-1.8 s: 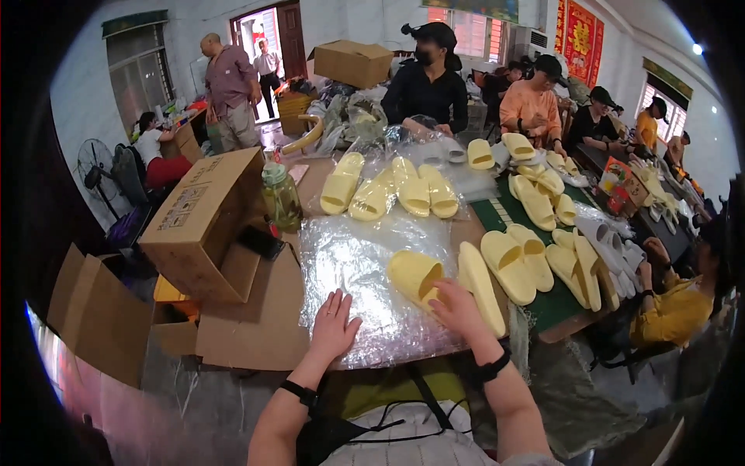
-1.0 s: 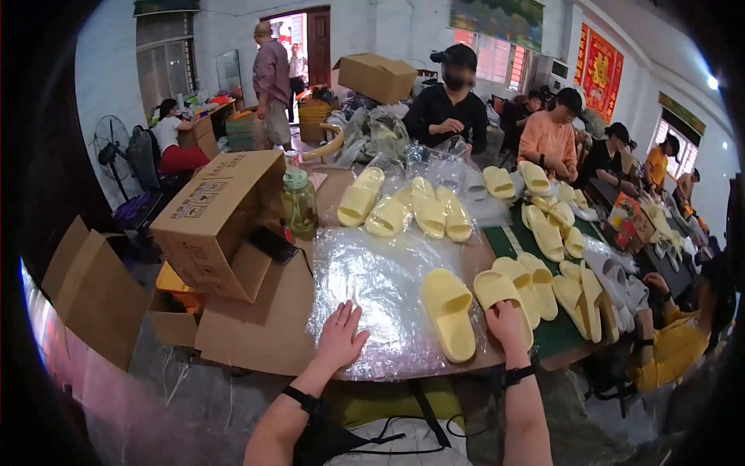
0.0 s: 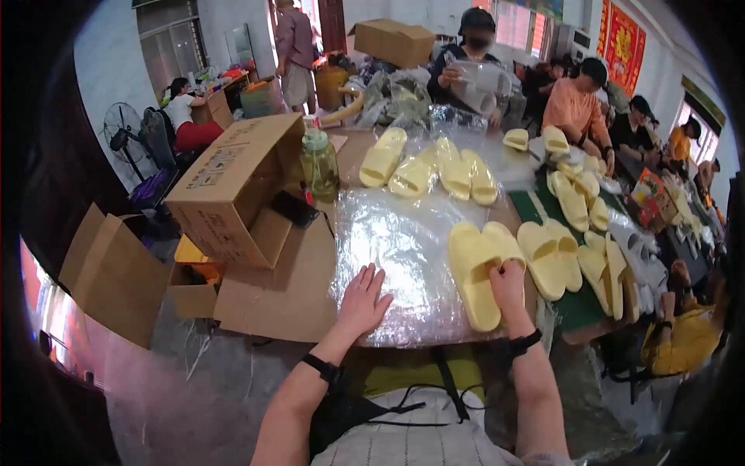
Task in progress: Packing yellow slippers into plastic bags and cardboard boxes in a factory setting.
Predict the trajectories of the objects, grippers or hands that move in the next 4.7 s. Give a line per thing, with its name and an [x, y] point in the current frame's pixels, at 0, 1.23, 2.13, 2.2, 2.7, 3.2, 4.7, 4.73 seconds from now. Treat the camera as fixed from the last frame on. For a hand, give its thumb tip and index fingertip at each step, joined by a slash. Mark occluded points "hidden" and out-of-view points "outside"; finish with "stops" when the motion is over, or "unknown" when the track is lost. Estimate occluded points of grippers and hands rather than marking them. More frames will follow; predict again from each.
yellow slipper: [473, 274] [449, 291] stops
yellow slipper: [505, 254] [481, 260] stops
left hand: [389, 297]/[381, 273] [378, 322]/[371, 291] [373, 346]/[363, 322] [375, 344]/[366, 320] [377, 329]/[373, 298] [382, 316]/[381, 285] stops
right hand: [491, 271]/[498, 273] [474, 461]/[481, 460] [416, 421]/[418, 437] [412, 423]/[413, 439] [527, 458]/outside [503, 450]/[501, 456] [478, 327]/[483, 321] [488, 320]/[492, 315]

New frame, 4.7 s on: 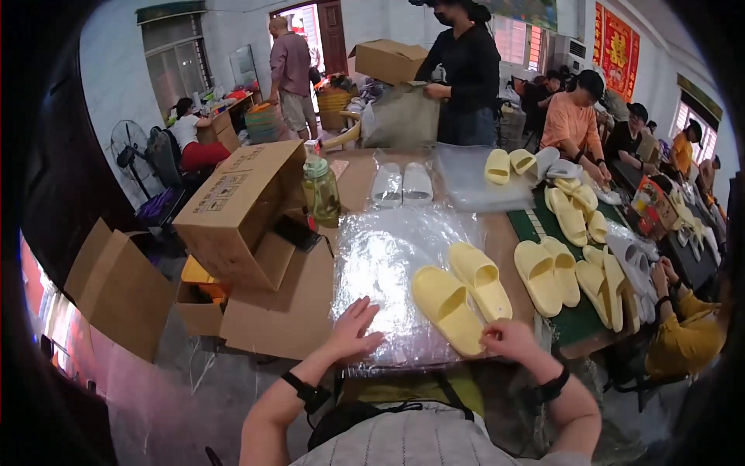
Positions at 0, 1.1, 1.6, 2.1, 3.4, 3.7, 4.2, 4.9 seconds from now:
left hand: [379, 337]/[374, 307] [373, 355]/[370, 320] [372, 361]/[370, 325] [375, 360]/[372, 326] [377, 335]/[373, 303] [382, 347]/[375, 315] stops
right hand: [483, 339]/[488, 334] outside outside [576, 434]/[578, 446] [462, 317]/[482, 297] [503, 399]/[507, 401] [499, 347]/[503, 353] [510, 386]/[511, 393]

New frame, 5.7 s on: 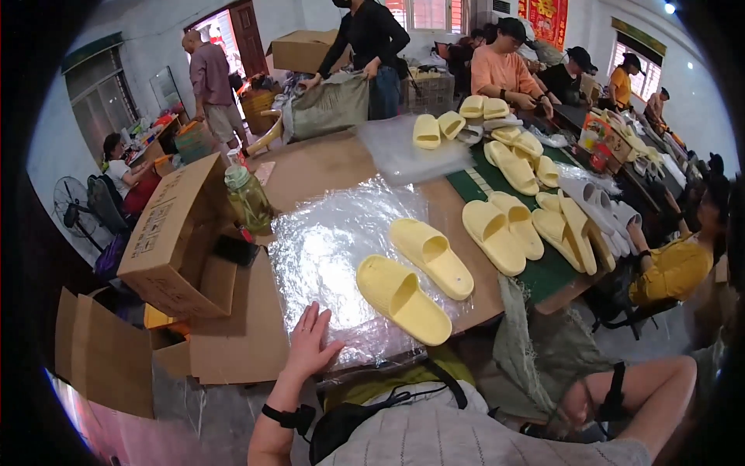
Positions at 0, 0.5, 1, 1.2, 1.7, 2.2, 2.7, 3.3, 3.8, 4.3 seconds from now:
yellow slipper: [402, 299] [402, 299] [429, 257] [422, 284] [421, 311] [428, 363] [430, 365] [420, 359] [366, 266] [368, 282]
yellow slipper: [431, 256] [431, 256] [455, 213] [450, 235] [442, 263] [429, 312] [430, 311] [422, 295] [401, 240] [394, 260]
clear plastic bag: [355, 271] [355, 271] [355, 271] [355, 271] [355, 271] [355, 271] [363, 269] [364, 270] [371, 270] [377, 286]
left hand: [341, 344]/[328, 312] [346, 330]/[330, 302] [365, 301]/[348, 273] [378, 317]/[366, 286] [380, 334]/[371, 306] [368, 308]/[369, 297] [371, 313]/[373, 300] [398, 331]/[409, 309] [397, 343]/[410, 316] [338, 304]/[327, 289]
right hand: [575, 417]/[571, 419] [426, 276]/[434, 257] [457, 250]/[455, 237] [451, 272]/[449, 261] [445, 299]/[442, 286] [448, 345]/[435, 326] [450, 346]/[437, 327] [421, 331]/[423, 319] [378, 265]/[389, 253] [416, 349]/[417, 337]

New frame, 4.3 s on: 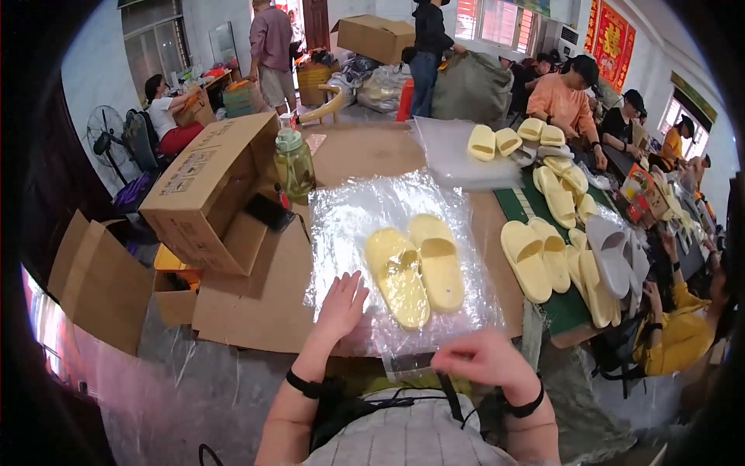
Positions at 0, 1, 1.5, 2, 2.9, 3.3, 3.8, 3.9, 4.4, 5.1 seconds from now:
yellow slipper: [397, 276] [411, 306] [583, 397] [526, 390] hidden hidden hidden hidden hidden hidden
yellow slipper: [436, 260] [451, 271] hidden hidden hidden hidden hidden hidden hidden hidden
clear plastic bag: [413, 283] [427, 293] [584, 395] [528, 391] hidden hidden hidden hidden hidden hidden
pair of yellow slippers: [534, 257] [534, 257] [534, 257] [534, 257] [531, 256] [412, 268] [428, 262] [429, 261] [434, 287] [437, 292]
left hand: [362, 292]/[354, 274] [359, 309]/[355, 286] [358, 307]/[356, 283] [358, 308]/[357, 284] [368, 310]/[362, 285] [364, 307]/[359, 284] [366, 312]/[361, 288] [366, 310]/[363, 287] [363, 313]/[359, 289] [384, 328]/[382, 307]
right hand: [439, 354]/[441, 342] [429, 291]/[436, 289] [589, 387]/[590, 385] [551, 386]/[558, 399] [533, 250]/[540, 254] [425, 270]/[428, 264] [421, 260]/[429, 258] [425, 257]/[434, 257] [428, 281]/[437, 278] [436, 291]/[446, 290]

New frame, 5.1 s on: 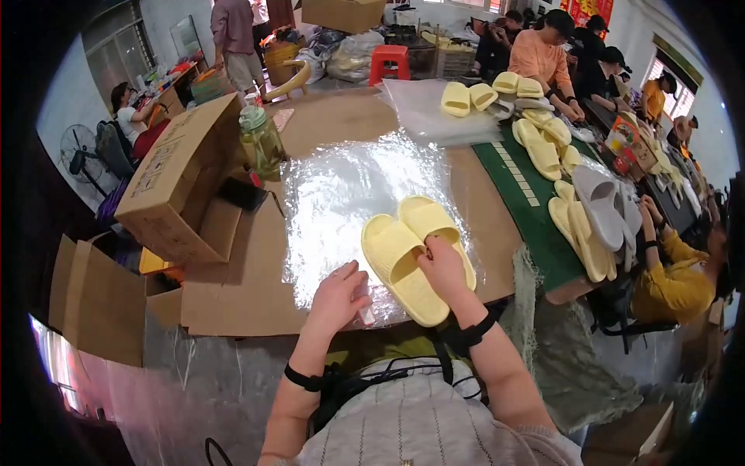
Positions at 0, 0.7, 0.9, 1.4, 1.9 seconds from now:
pair of yellow slippers: [418, 255] [458, 253] [459, 292] [433, 319] [450, 224]
left hand: [368, 299]/[363, 276] [368, 279]/[368, 274] [372, 277]/[370, 276] [382, 287]/[378, 281] [381, 298]/[379, 285]
right hand: [417, 253]/[428, 252] [471, 259]/[472, 246] [475, 294]/[472, 269] [450, 326]/[442, 299] [461, 238]/[463, 222]

